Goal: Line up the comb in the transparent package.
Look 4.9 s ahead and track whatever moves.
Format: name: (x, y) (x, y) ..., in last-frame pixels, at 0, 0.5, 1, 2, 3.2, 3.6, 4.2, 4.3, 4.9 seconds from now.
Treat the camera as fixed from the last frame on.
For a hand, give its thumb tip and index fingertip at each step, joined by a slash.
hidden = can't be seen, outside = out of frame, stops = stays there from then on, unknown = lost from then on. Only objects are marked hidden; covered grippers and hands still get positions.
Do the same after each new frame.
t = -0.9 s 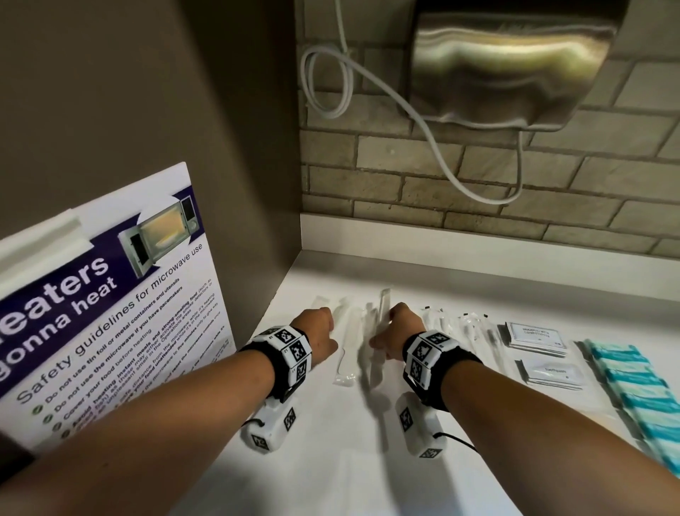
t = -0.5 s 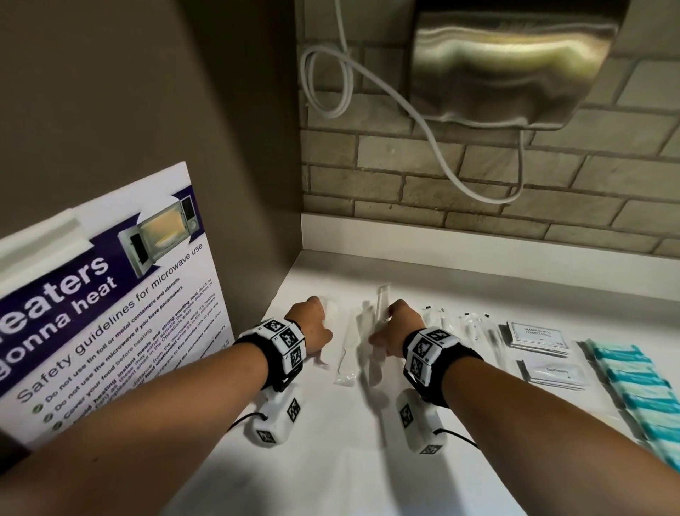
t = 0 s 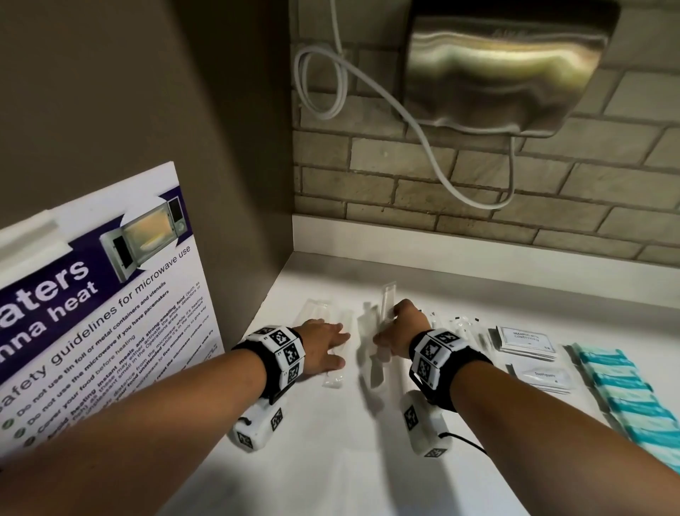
comb in transparent package: (384, 332) (348, 336) (358, 349) (370, 353) (376, 346) stops
comb in transparent package: (338, 349) (328, 346) (336, 352) (349, 353) (356, 348) stops
comb in transparent package: (322, 323) (322, 323) (322, 323) (322, 323) (312, 333) (325, 346) (329, 350) (332, 341) (332, 341)
left hand: (343, 359)/(345, 330) (339, 361)/(345, 347) (341, 375)/(339, 356) (356, 387)/(354, 338) (330, 360)/(325, 328) (328, 370)/(330, 339) (335, 373)/(336, 337) (323, 351)/(324, 328) (273, 347)/(275, 333)
right hand: (376, 339)/(392, 319) (335, 356)/(348, 336) (342, 342)/(354, 350) (382, 381)/(375, 349) (364, 366)/(362, 339) (354, 373)/(355, 347) (351, 370)/(353, 348) (346, 365)/(344, 343) (300, 358)/(303, 354)

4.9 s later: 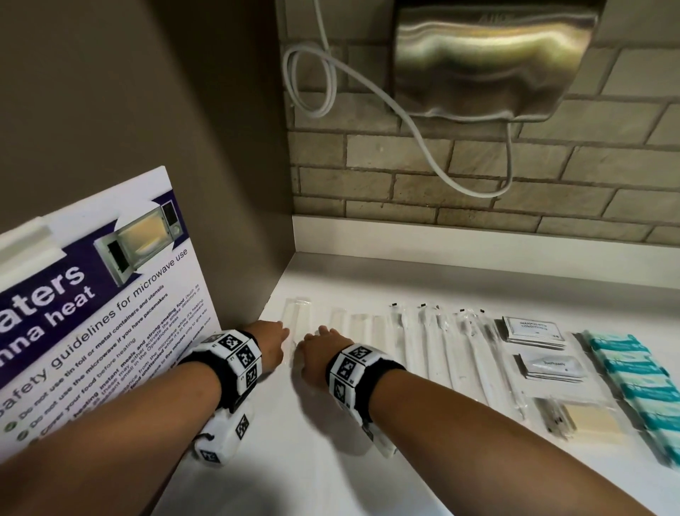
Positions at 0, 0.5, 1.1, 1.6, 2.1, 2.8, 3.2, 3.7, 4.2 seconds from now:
left hand: (277, 347)/(279, 333) (295, 345)/(286, 325) (291, 352)/(283, 334) (286, 350)/(280, 343) (295, 345)/(295, 329) (309, 358)/(311, 332) (336, 359)/(339, 326) (337, 362)/(337, 338) (368, 372)/(367, 339)
right hand: (304, 356)/(308, 353) (310, 355)/(313, 344) (307, 354)/(315, 349) (307, 358)/(315, 338) (312, 354)/(321, 327) (331, 360)/(337, 333) (356, 359)/(361, 343) (357, 363)/(363, 350) (369, 370)/(379, 353)

